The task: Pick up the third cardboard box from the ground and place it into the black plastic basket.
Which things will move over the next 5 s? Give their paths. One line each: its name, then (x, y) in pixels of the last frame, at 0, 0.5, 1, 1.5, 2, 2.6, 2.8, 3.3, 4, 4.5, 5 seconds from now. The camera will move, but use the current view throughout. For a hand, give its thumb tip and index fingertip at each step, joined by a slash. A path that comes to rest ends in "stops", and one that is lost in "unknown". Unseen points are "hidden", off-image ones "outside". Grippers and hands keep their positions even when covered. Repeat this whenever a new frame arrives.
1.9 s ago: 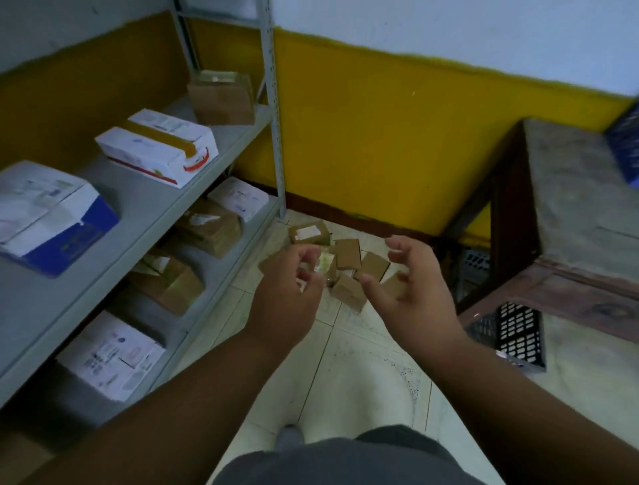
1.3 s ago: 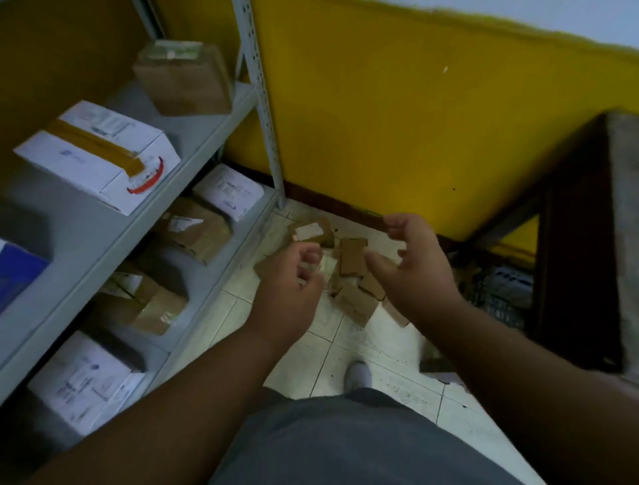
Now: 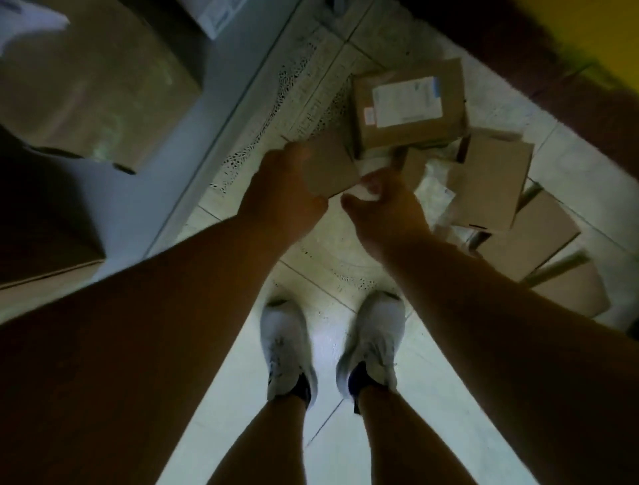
flat cardboard box with two red-edged stickers: (324, 165) (311, 178) (316, 151) hidden hidden hidden hidden hidden hidden hidden hidden
left hand: (326, 198)/(309, 154) (296, 181)/(271, 162) (325, 182)/(306, 145) unknown
right hand: (342, 191)/(359, 175) (314, 188)/(320, 197) (325, 146)/(323, 185) unknown

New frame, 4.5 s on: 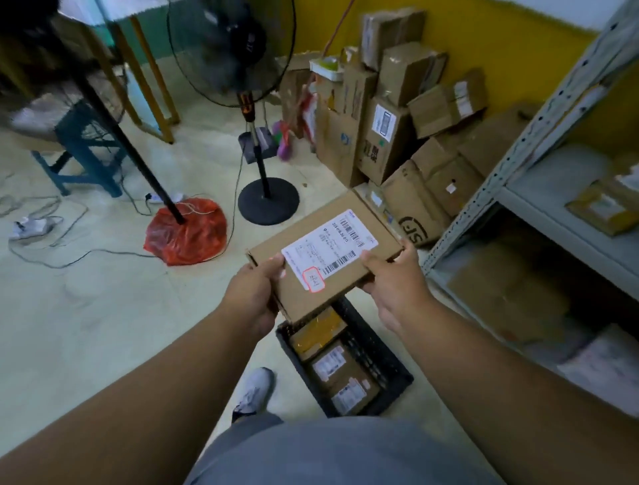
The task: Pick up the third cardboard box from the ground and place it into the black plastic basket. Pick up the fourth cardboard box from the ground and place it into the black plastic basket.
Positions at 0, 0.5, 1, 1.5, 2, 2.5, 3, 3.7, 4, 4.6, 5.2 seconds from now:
flat cardboard box with two red-edged stickers: (326, 254) (369, 248) (349, 344) (341, 365) (336, 352) (328, 362) (328, 362) hidden hidden hidden hidden
left hand: (283, 263)/(280, 260) (337, 256)/(349, 242) (338, 338)/(348, 332) (333, 368)/(341, 361) (335, 356)/(342, 350) (382, 293)/(396, 284) (465, 294)/(492, 281) unknown
right hand: (359, 253)/(389, 235) (399, 256)/(433, 256) (372, 342)/(382, 344) (362, 366)/(365, 368) (350, 355)/(355, 356) (398, 290)/(410, 282) (473, 327)/(527, 319) unknown

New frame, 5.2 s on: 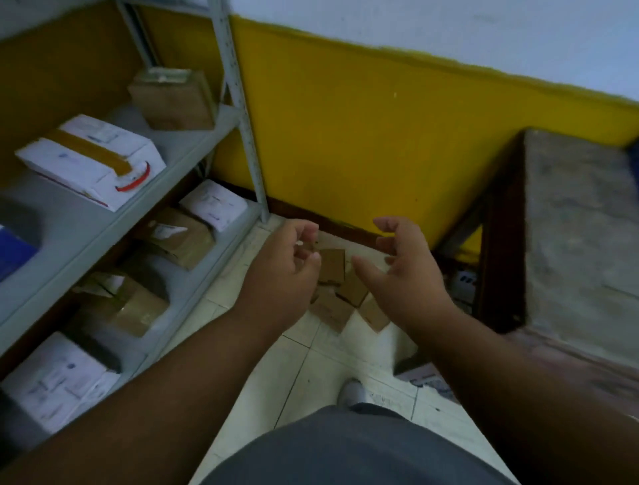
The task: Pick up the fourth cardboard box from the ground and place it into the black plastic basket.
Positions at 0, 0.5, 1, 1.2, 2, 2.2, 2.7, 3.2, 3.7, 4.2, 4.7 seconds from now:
flat cardboard box with label and one small sticker: (332, 266) (332, 266) (332, 266) (332, 266) (328, 265) (329, 261) (331, 209) (323, 41) (270, 71) outside hidden
left hand: (316, 253)/(319, 231) (297, 162)/(301, 144) (328, 172)/(331, 162) (329, 207)/(327, 202) (327, 262)/(317, 263) (329, 254)/(329, 260) (324, 199)/(328, 205) (296, 27)/(300, 38) (236, 88)/(237, 98) outside unknown
right hand: (351, 256)/(375, 216) (327, 154)/(342, 136) (335, 175)/(346, 170) (334, 209)/(342, 207) (335, 267)/(337, 270) (334, 258)/(333, 261) (331, 206)/(347, 211) (325, 34)/(346, 40) (275, 70)/(292, 75) outside/(29, 204) unknown

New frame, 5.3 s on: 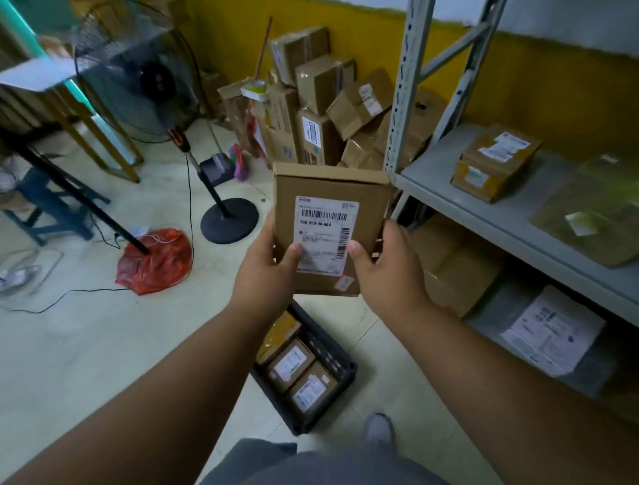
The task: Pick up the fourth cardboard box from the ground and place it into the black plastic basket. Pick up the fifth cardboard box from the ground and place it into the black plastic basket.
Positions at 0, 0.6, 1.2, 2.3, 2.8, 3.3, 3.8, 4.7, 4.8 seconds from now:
flat cardboard box with label and one small sticker: (329, 232) (266, 233) (316, 324) (311, 384) (306, 385) (306, 385) hidden hidden hidden
left hand: (299, 242)/(291, 208) (258, 243)/(266, 222) (303, 321)/(311, 321) (299, 376)/(305, 377) (303, 323)/(316, 321) (266, 306)/(275, 303) outside unknown
right hand: (354, 239)/(364, 228) (296, 248)/(305, 241) (325, 336)/(330, 333) (302, 387)/(311, 383) (319, 333)/(323, 332) (273, 325)/(307, 319) unknown

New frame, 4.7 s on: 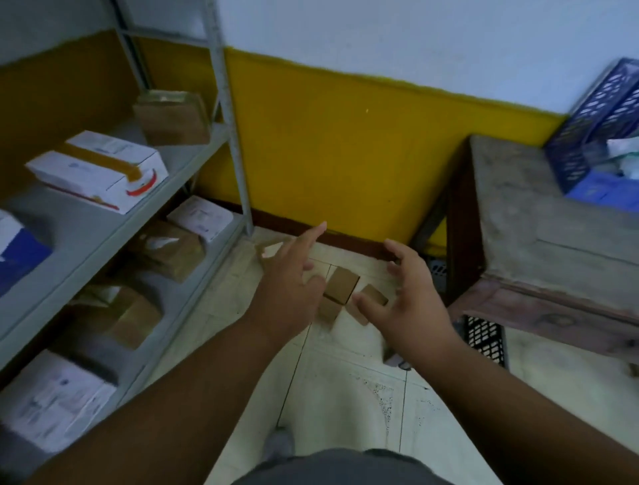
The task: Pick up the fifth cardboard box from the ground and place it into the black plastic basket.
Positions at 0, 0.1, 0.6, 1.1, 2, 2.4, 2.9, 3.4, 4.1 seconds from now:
flat cardboard box with white shipping label: (341, 285) (341, 285) (341, 285) (341, 285) (341, 285) (341, 280) (351, 224) (340, 105) (277, 60)
left hand: (318, 273)/(327, 220) (317, 251)/(328, 201) (336, 184)/(341, 155) (327, 164)/(331, 146) (331, 272)/(331, 267) (335, 279)/(331, 279) (348, 217)/(351, 230) (333, 103)/(335, 102) (263, 53)/(259, 60)
right hand: (351, 296)/(384, 237) (346, 276)/(377, 220) (369, 187)/(388, 158) (356, 160)/(374, 151) (343, 277)/(353, 278) (345, 280)/(349, 286) (351, 220)/(350, 229) (345, 103)/(362, 104) (292, 52)/(298, 48)

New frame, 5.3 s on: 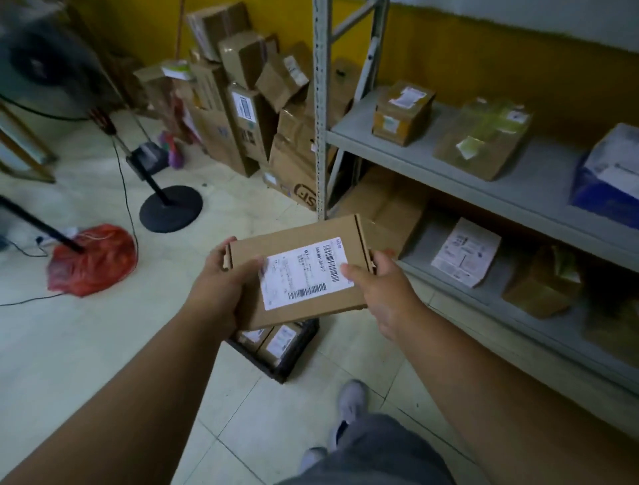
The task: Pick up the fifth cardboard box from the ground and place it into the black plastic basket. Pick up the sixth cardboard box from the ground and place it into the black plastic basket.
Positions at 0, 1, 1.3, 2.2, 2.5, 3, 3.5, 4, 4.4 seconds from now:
flat cardboard box with white shipping label: (300, 272) (240, 227) (264, 266) (287, 354) (285, 355) (285, 355) (285, 355) hidden hidden
left hand: (260, 260)/(238, 238) (203, 225)/(205, 207) (240, 255)/(242, 252) (271, 329)/(273, 326) (266, 325)/(272, 317) (249, 228)/(259, 219) (268, 240)/(281, 225) outside outside
right hand: (342, 266)/(344, 258) (241, 199)/(255, 189) (260, 241)/(270, 235) (283, 333)/(300, 319) (279, 323)/(291, 311) (257, 232)/(268, 224) (259, 242)/(300, 205) unknown

